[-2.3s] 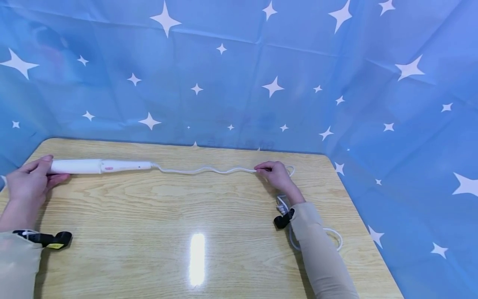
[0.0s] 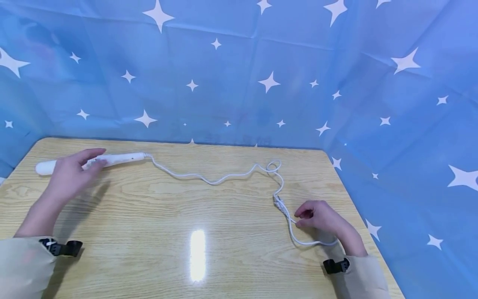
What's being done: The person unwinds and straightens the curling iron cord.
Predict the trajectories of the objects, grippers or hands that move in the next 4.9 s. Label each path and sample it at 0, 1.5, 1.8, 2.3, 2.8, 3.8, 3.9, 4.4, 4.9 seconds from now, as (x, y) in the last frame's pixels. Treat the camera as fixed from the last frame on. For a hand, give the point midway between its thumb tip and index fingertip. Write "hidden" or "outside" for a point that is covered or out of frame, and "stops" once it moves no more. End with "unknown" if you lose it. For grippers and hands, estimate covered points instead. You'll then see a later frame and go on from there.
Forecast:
white curling iron: (90, 163) (86, 164) (81, 166) stops
white power cord with plug: (264, 169) (259, 172) (257, 173) (257, 172) (255, 173) (254, 176) stops
left hand: (109, 155) (121, 168) (119, 169) (117, 170) (128, 163) (190, 209) (189, 212) (185, 215) (176, 222)
right hand: (302, 220) (324, 194) (325, 182) (327, 180) (308, 175) (280, 187) (279, 188) (281, 187) (292, 180)

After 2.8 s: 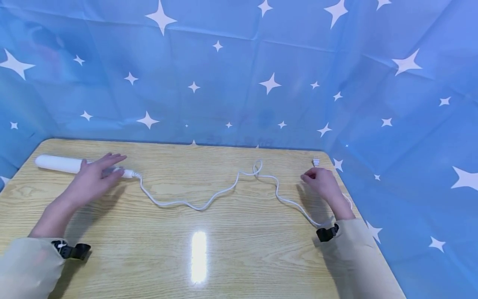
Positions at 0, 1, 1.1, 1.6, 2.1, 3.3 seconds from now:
white power cord with plug: (256, 174) (255, 177) (254, 179) (251, 181) (255, 181) (252, 187)
left hand: (130, 164) (191, 210) (191, 212) (186, 215) (177, 222) (161, 228)
right hand: (309, 177) (281, 188) (280, 190) (282, 188) (294, 182) (290, 189)

